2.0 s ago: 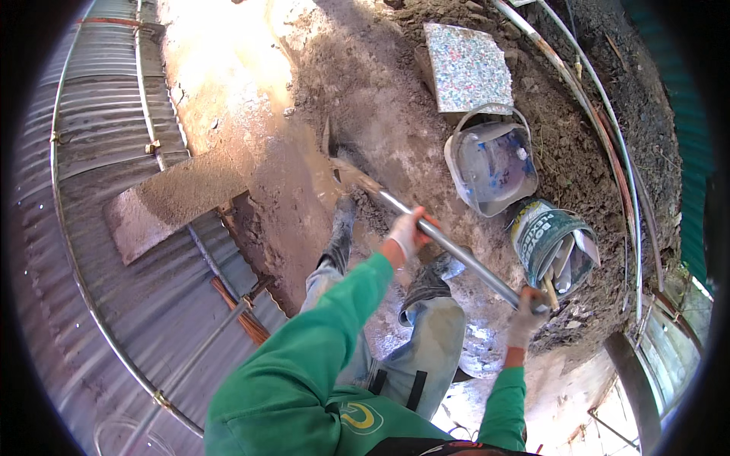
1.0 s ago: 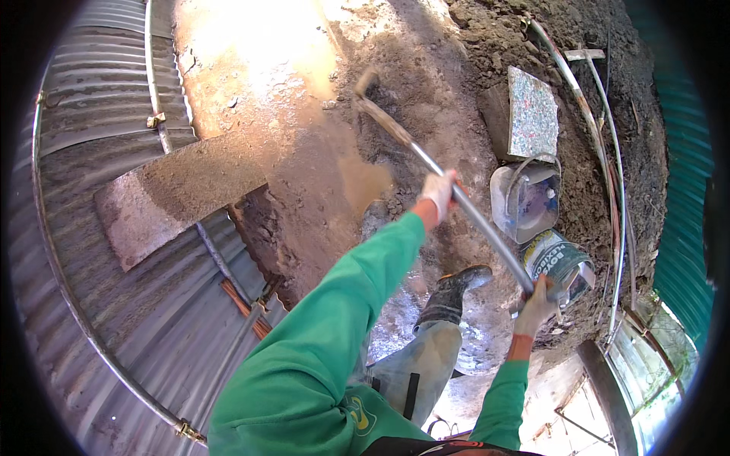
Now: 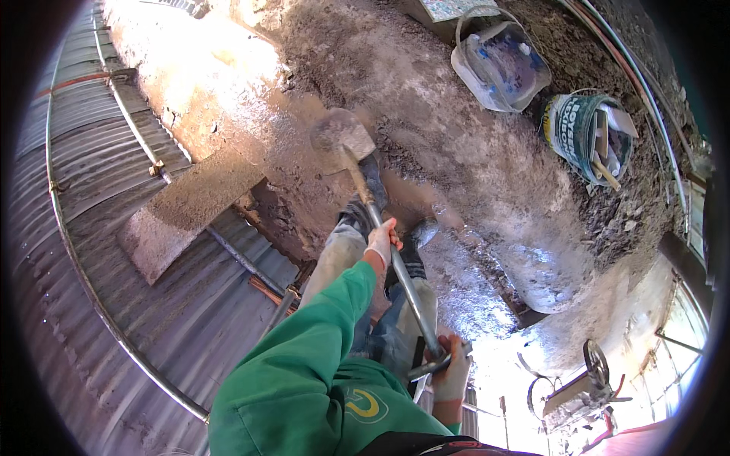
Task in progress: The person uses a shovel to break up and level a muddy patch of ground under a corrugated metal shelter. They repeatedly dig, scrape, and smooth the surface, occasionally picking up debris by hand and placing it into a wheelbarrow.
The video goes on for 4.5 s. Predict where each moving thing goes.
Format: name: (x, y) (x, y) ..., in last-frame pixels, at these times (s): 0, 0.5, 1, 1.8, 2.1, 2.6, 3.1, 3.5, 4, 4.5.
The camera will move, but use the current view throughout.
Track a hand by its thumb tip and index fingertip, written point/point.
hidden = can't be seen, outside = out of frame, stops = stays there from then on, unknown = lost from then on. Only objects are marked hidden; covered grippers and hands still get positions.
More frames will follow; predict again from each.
metal shovel with T-handle: (374, 213) (384, 206) (358, 171) (320, 184) (323, 191) (349, 201) (312, 158) (274, 122) (303, 167) (436, 292)
left hand: (395, 219)/(391, 227) (401, 213)/(397, 221) (379, 179)/(374, 186) (338, 193)/(332, 199) (340, 204)/(335, 209) (366, 215)/(362, 221) (331, 174)/(321, 179) (289, 130)/(284, 137) (317, 167)/(317, 174) (450, 304)/(448, 308)
right hand: (459, 336)/(452, 339) (447, 324)/(444, 332) (434, 291)/(427, 298) (373, 316)/(366, 324) (372, 321)/(364, 328) (400, 337)/(392, 343) (343, 280)/(342, 288) (317, 217)/(320, 221) (421, 268)/(420, 272) (487, 401)/(480, 404)

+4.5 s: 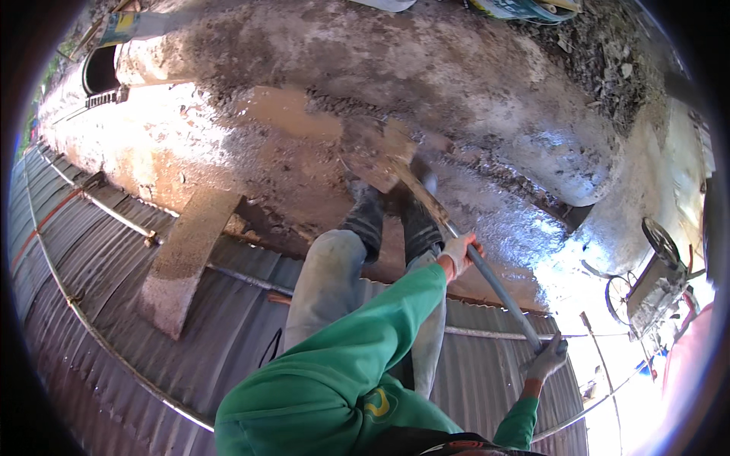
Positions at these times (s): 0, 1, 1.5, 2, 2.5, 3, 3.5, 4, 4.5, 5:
metal shovel with T-handle: (451, 228) (420, 183) (295, 139) (342, 204) (544, 237) (561, 231) (474, 261) (464, 248) (328, 235) (397, 254)
left hand: (473, 235)/(473, 241) (438, 189)/(439, 194) (308, 140)/(312, 145) (355, 203)/(358, 209) (555, 249)/(550, 250) (578, 242)/(576, 247) (487, 249)/(491, 257) (489, 241)/(491, 249) (348, 228)/(351, 234) (419, 250)/(420, 254)
right hand: (560, 334)/(553, 340) (535, 271)/(533, 277) (424, 192)/(430, 199) (493, 282)/(493, 284) (583, 338)/(577, 344) (607, 320)/(603, 326) (574, 323)/(574, 320) (575, 320)/(570, 325) (437, 274)/(438, 278) (521, 291)/(521, 294)

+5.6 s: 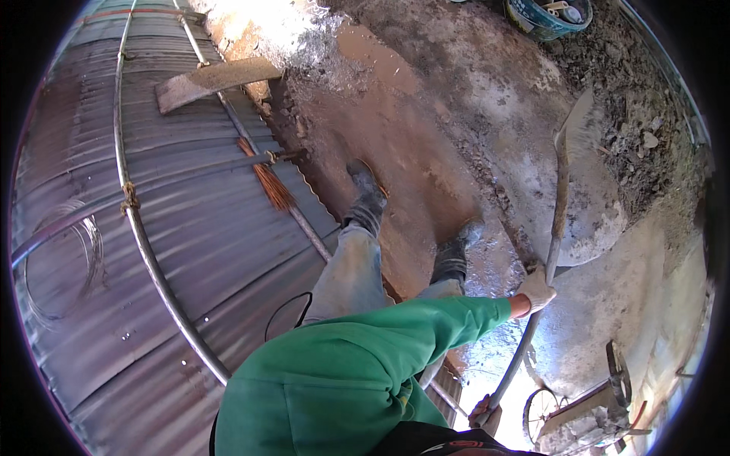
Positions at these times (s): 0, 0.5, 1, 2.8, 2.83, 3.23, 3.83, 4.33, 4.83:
metal shovel with T-handle: (554, 249) (418, 209) (290, 172) (204, 146) (206, 143) (220, 114) (222, 125) (227, 129) (204, 108)
muddy rectangular board: (217, 80) (217, 80) (217, 80) (219, 93) (219, 92) (236, 96) (246, 88) (265, 38) (263, 42)
left hand: (551, 290)/(544, 276) (442, 217)/(443, 226) (327, 188)/(330, 194) (182, 187)/(179, 214) (183, 182)/(181, 210) (183, 131)/(193, 162) (185, 150)/(197, 175) (196, 158)/(208, 184) (173, 133)/(176, 153)
right hand: (499, 399)/(491, 398) (507, 322)/(509, 324) (290, 227)/(297, 226) (165, 84)/(164, 86) (164, 88)/(163, 91) (165, 92)/(165, 98) (172, 88)/(171, 97) (192, 29)/(195, 29) (192, 26)/(195, 27)

